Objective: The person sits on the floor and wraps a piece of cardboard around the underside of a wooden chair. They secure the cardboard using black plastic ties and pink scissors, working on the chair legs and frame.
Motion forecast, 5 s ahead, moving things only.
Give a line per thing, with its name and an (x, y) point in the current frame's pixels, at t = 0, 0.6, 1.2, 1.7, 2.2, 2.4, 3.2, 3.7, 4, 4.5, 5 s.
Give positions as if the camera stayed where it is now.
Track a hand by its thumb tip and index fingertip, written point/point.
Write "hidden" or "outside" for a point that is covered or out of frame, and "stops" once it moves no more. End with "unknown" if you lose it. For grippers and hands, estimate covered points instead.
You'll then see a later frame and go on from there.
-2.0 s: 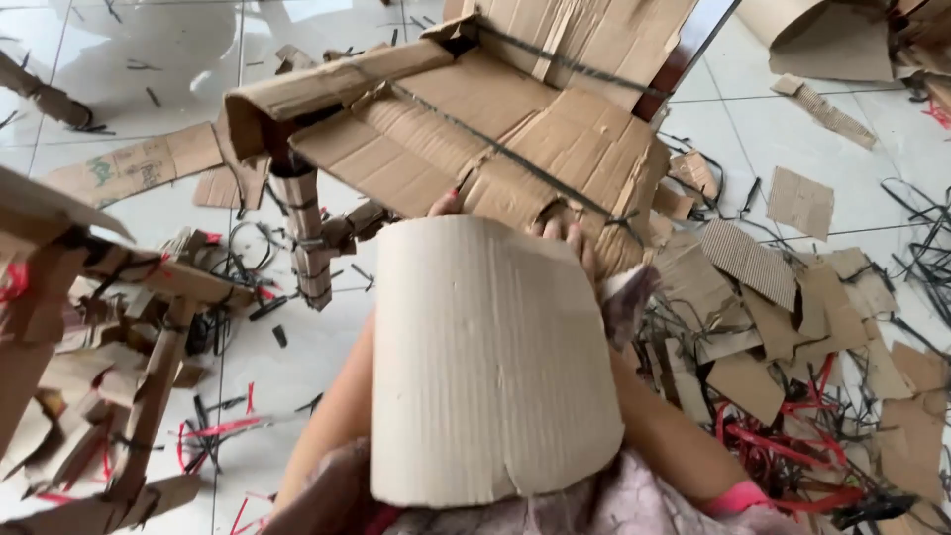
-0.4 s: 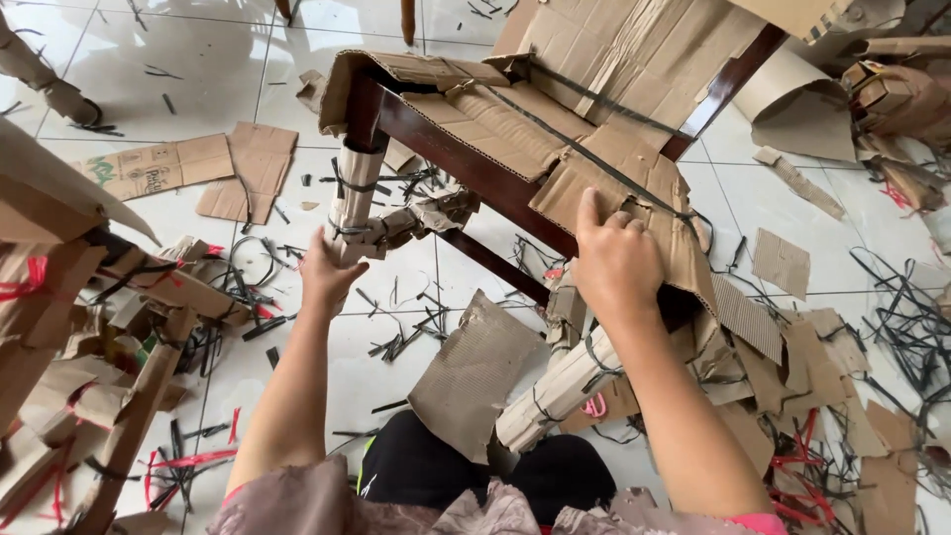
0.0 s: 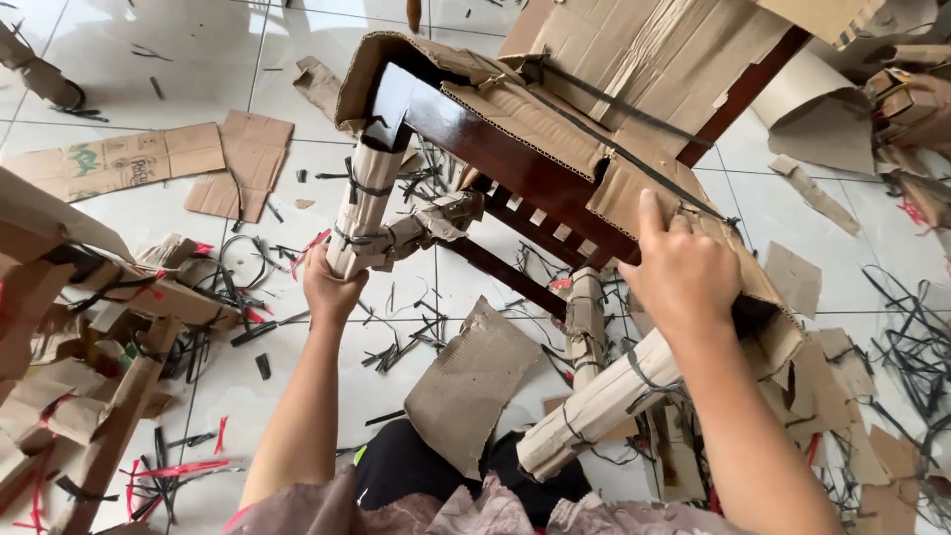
dark wooden chair wrapped in cardboard: (535, 156) (544, 181) (553, 155) (555, 128) (565, 123) (565, 120) (550, 142) (534, 139) (537, 144) (545, 138) (537, 172)
left hand: (361, 277)/(338, 257) (371, 338)/(344, 338) (380, 299)/(354, 283) (394, 256)/(368, 245) (418, 200)/(393, 189) (427, 181)/(404, 170) (438, 171)/(411, 151) (438, 166)/(408, 150) (447, 169)/(416, 152) (446, 175)/(417, 138) (472, 468)/(487, 451)
right hand: (625, 263)/(649, 197) (732, 304)/(856, 276) (666, 307)/(698, 308) (683, 260)/(707, 262) (697, 202)/(712, 203) (698, 181)/(711, 189) (670, 142)/(690, 162) (668, 132)/(693, 155) (664, 140)/(687, 163) (661, 192)/(700, 167) (490, 456)/(485, 450)

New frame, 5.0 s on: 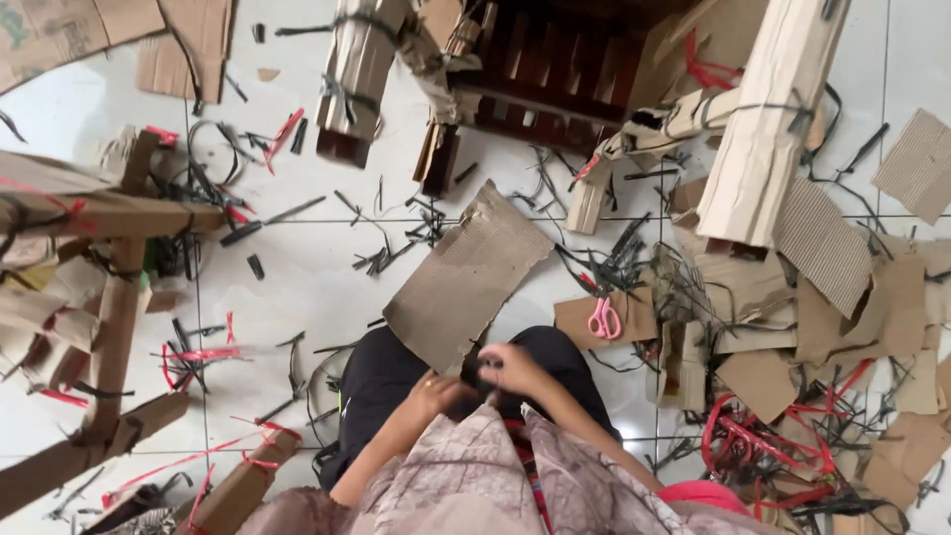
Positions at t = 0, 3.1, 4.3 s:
curved beige corrugated cardboard sheet: (468, 275) (584, 132) (547, 177)
left hand: (454, 405)/(472, 389) (258, 365)/(248, 354) (380, 390)/(398, 372)
right hand: (490, 370)/(486, 363) (518, 157)/(521, 124) (573, 199)/(545, 192)

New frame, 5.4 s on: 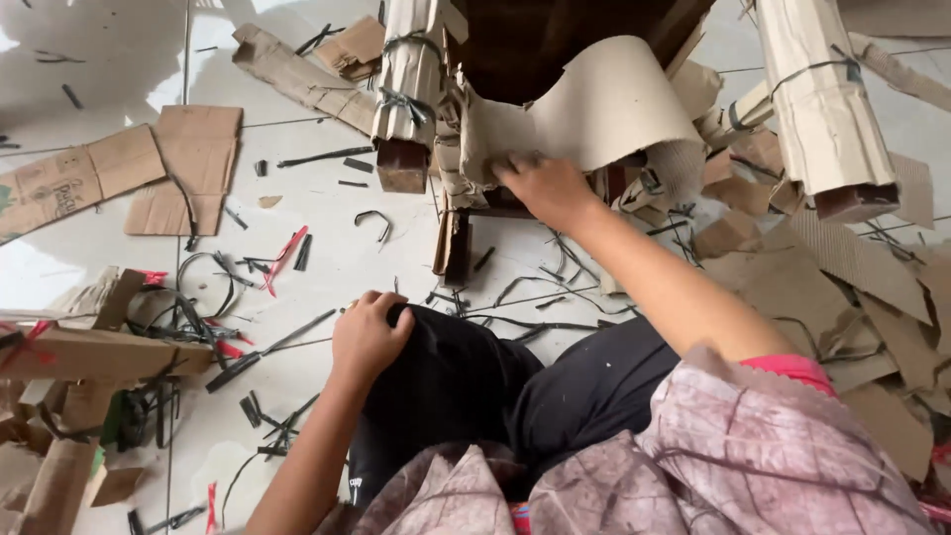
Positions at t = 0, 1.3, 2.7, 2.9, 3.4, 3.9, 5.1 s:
curved beige corrugated cardboard sheet: (580, 122) (554, 112) (614, 127) (613, 127) (593, 132) (588, 166) (580, 132)
left hand: (409, 316)/(405, 307) (458, 177)/(455, 191) (561, 195)/(544, 127) (553, 206)/(538, 129) (448, 173)/(423, 171) (466, 250)/(450, 259) (504, 130)/(474, 95)
right hand: (515, 174)/(497, 168) (615, 129)/(624, 107) (655, 152)/(680, 132) (675, 175)/(709, 184) (683, 186)/(684, 175) (646, 179)/(642, 176) (579, 173)/(586, 178)

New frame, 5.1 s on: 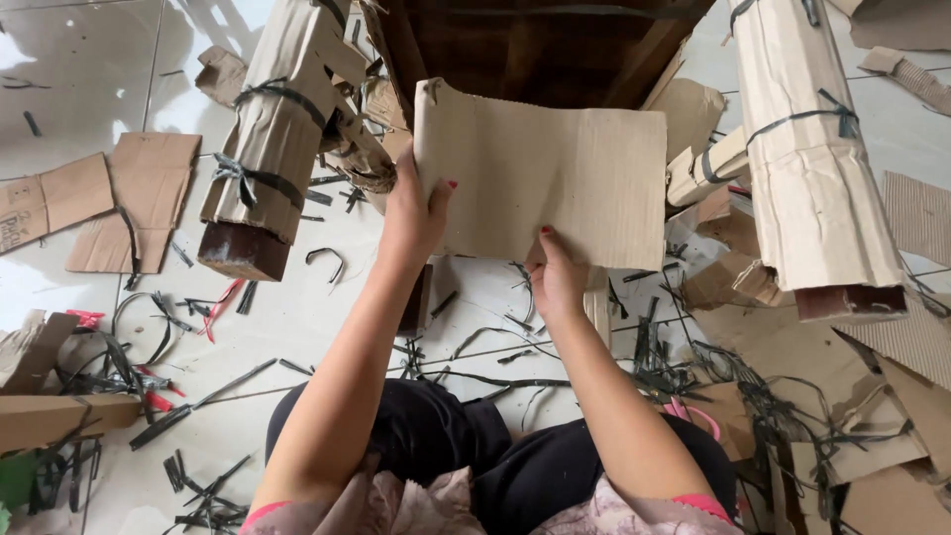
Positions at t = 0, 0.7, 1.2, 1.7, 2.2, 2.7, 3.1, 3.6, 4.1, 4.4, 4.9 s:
curved beige corrugated cardboard sheet: (538, 181) (531, 179) (515, 194) (502, 199) (527, 181) (526, 206) (526, 211) (510, 207) (509, 204) (515, 199) (523, 209)
left hand: (444, 181)/(408, 141) (470, 256)/(495, 149) (476, 204)/(499, 156) (450, 224)/(427, 165) (407, 203)/(428, 217) (412, 223)/(426, 234) (414, 214)/(421, 238) (416, 210)/(429, 209) (416, 216)/(423, 209) (423, 218)/(429, 212) (423, 222)/(438, 225)
right hand: (542, 225)/(553, 228) (557, 248)/(556, 287) (532, 227)/(560, 155) (539, 222)/(571, 167) (449, 241)/(419, 150) (418, 247)/(406, 158) (420, 234)/(436, 190) (520, 243)/(521, 175) (559, 189)/(576, 182) (564, 207)/(573, 181) (433, 243)/(428, 176)

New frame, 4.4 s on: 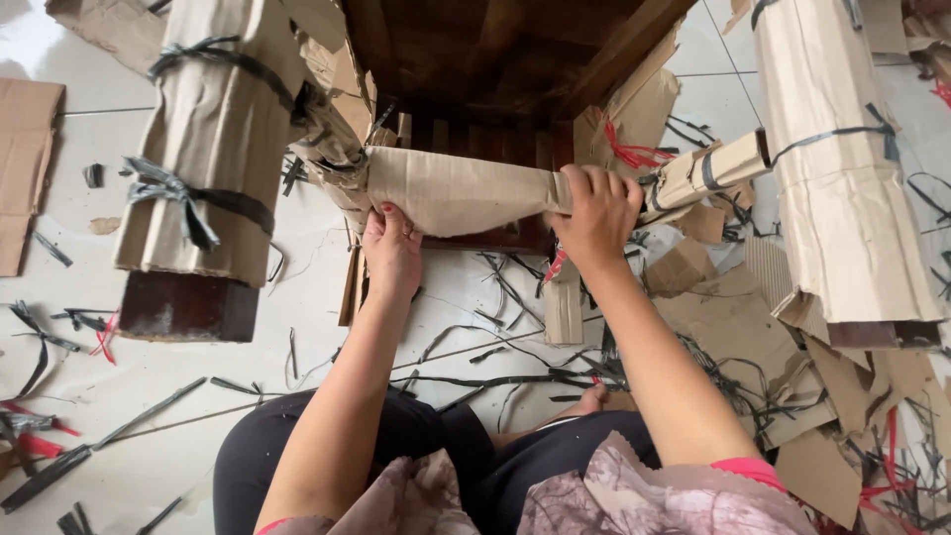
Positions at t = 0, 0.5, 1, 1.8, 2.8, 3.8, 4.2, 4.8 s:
curved beige corrugated cardboard sheet: (493, 190) (507, 204) (508, 197) (497, 193) (505, 198) (511, 194) stops
left hand: (385, 207)/(389, 200) (389, 214)/(405, 218) (408, 240)/(401, 214) (409, 174)/(429, 170) (474, 234)/(462, 192) (472, 198)/(487, 184) (471, 202)/(486, 184) (466, 196)/(481, 203)
right hand: (550, 202)/(564, 175) (408, 243)/(401, 164) (424, 174)/(409, 151) (530, 220)/(545, 183) (530, 176)/(533, 176) (547, 217)/(568, 194) (515, 308)/(524, 296) (520, 278)/(527, 282)

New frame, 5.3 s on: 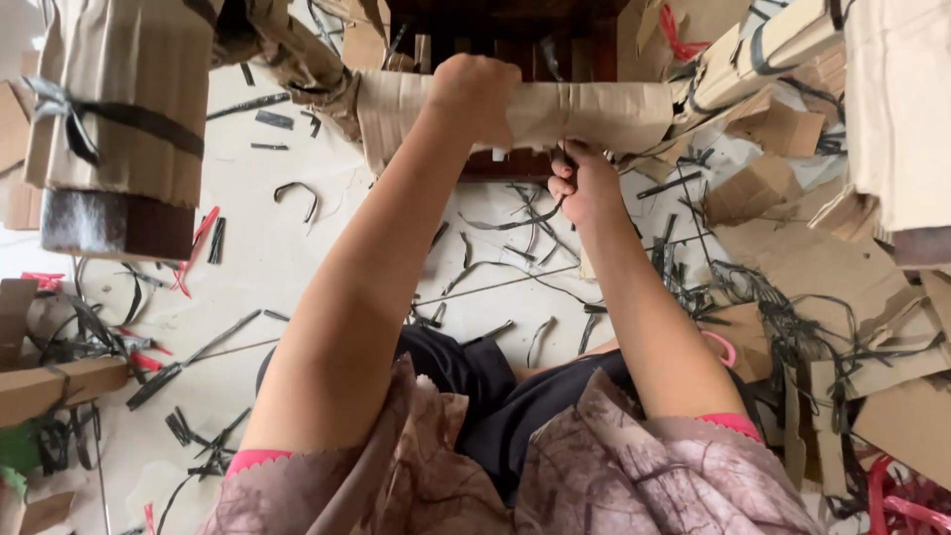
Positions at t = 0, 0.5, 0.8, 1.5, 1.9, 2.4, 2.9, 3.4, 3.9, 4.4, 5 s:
black plastic tie: (562, 149) (603, 88) (627, 108) (628, 131) (633, 138) (638, 84) (624, 104) (636, 97) (607, 109) (619, 106) (610, 134)
left hand: (518, 137)/(507, 96) (596, 75)/(591, 93) (608, 98)/(624, 86) (621, 130)/(617, 133) (631, 130)/(623, 135) (622, 103)/(637, 68) (611, 106)/(624, 66) (608, 97)/(618, 92) (646, 70)/(642, 98) (637, 98)/(637, 94) (585, 20)/(585, 34)
right hand: (564, 151)/(579, 161) (569, 152)/(584, 148) (578, 150)/(585, 161) (646, 118)/(644, 132) (684, 107)/(676, 97) (606, 123)/(619, 121) (614, 129)/(622, 122) (626, 127)/(650, 111) (581, 142)/(592, 128) (639, 93)/(646, 88) (698, 232)/(703, 254)

